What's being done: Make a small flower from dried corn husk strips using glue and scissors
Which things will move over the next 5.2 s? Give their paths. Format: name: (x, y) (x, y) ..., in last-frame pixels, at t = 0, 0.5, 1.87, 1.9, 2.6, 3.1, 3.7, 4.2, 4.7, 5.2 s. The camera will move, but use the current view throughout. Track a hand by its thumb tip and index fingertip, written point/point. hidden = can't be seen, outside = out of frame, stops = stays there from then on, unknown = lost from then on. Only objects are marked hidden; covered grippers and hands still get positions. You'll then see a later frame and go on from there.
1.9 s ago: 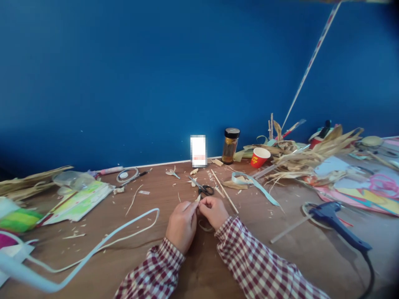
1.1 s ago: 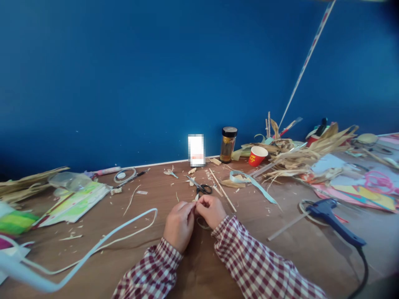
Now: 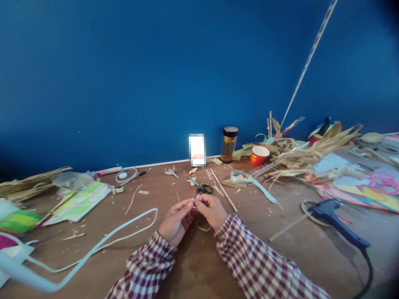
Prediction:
thin pale corn husk strip: (196, 204) (194, 205) (194, 202) (194, 202) (196, 201) (196, 201) (203, 217) (198, 219) (202, 216) (203, 217)
right hand: (194, 202)/(195, 208) (197, 201)/(196, 207) (200, 198)/(203, 190) (200, 198)/(203, 187) (202, 196)/(202, 202) (200, 199)/(204, 209) (195, 203)/(195, 204) (194, 204)/(195, 203) (194, 204)/(195, 206) (194, 205)/(195, 206)

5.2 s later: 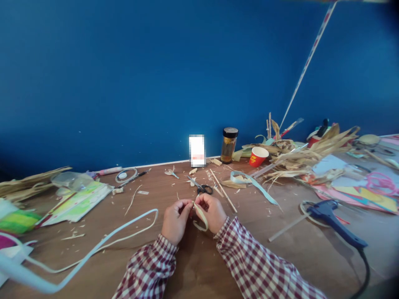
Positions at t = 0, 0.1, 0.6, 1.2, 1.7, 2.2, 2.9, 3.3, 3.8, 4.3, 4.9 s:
thin pale corn husk strip: (203, 218) (204, 218) (191, 224) (186, 219) (184, 222) (189, 219) (190, 213) (186, 217) (190, 213) (190, 212) (196, 198)
right hand: (195, 206)/(195, 207) (194, 206)/(196, 207) (198, 208)/(196, 208) (197, 203)/(193, 200) (199, 201)/(194, 203) (199, 201)/(195, 201) (198, 199)/(197, 206) (198, 200)/(196, 203) (203, 196)/(196, 195) (198, 201)/(195, 203) (210, 187)/(209, 186)

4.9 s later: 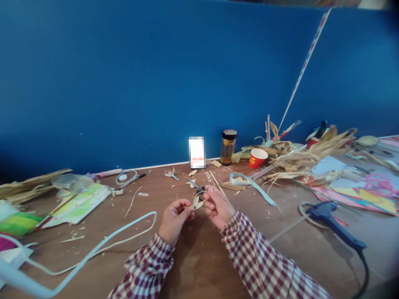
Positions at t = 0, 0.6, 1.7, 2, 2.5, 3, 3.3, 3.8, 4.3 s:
thin pale corn husk strip: (196, 199) (202, 194) (193, 205) (193, 205) stops
left hand: (194, 207)/(190, 206) (191, 205)/(187, 203) (193, 206)/(191, 203) (192, 205)/(192, 198) (190, 204)/(189, 197) (192, 207)/(194, 201) (191, 207)/(196, 204) (191, 206)/(194, 205) (190, 205)/(192, 203)
right hand: (209, 189)/(208, 188) (227, 183)/(235, 176) (198, 205)/(193, 207) (199, 204)/(194, 204) (202, 202)/(198, 203) (201, 202)/(197, 202) (198, 203)/(196, 203) (202, 200)/(199, 204) (202, 199)/(199, 202)

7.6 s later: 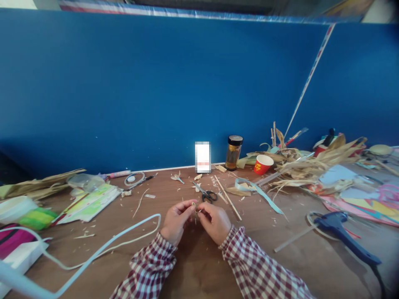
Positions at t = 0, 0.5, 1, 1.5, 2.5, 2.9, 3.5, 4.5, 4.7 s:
thin pale corn husk strip: (195, 214) (195, 216) (202, 232) (201, 231) (201, 223) (201, 224) (204, 198) (198, 208) (198, 209)
left hand: (196, 206)/(196, 202) (194, 206)/(195, 204) (201, 214)/(200, 197) (199, 209)/(202, 206) (197, 207)/(200, 208) (198, 208)/(200, 213) (189, 203)/(189, 202) (199, 211)/(200, 201) (199, 211)/(202, 203)
right hand: (201, 213)/(196, 213) (199, 213)/(196, 215) (201, 209)/(197, 212) (210, 199)/(208, 204) (203, 204)/(199, 203) (203, 206)/(200, 207) (217, 193)/(215, 196) (207, 203)/(204, 204) (205, 205)/(203, 205)

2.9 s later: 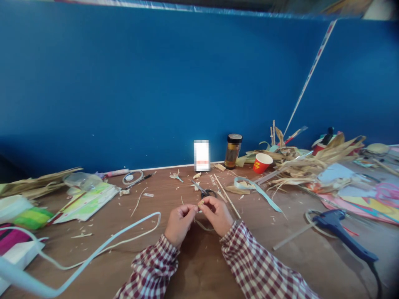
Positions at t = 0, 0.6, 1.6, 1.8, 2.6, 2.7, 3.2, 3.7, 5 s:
thin pale corn husk strip: (199, 223) (203, 196) (197, 207) (197, 207) (199, 202) (199, 202) (202, 207) (201, 205) (204, 209)
left hand: (197, 207)/(199, 212) (188, 202)/(188, 200) (198, 210)/(199, 200) (198, 210)/(201, 201) (195, 209)/(197, 209) (196, 208)/(197, 209) (200, 210)/(203, 209) (199, 208)/(202, 211) (202, 211)/(205, 209)
right hand: (202, 204)/(199, 206) (216, 192)/(214, 195) (206, 202)/(203, 203) (204, 203)/(202, 204) (203, 203)/(199, 201) (202, 204)/(199, 201) (203, 202)/(202, 205) (204, 201)/(198, 200) (203, 201)/(202, 205)

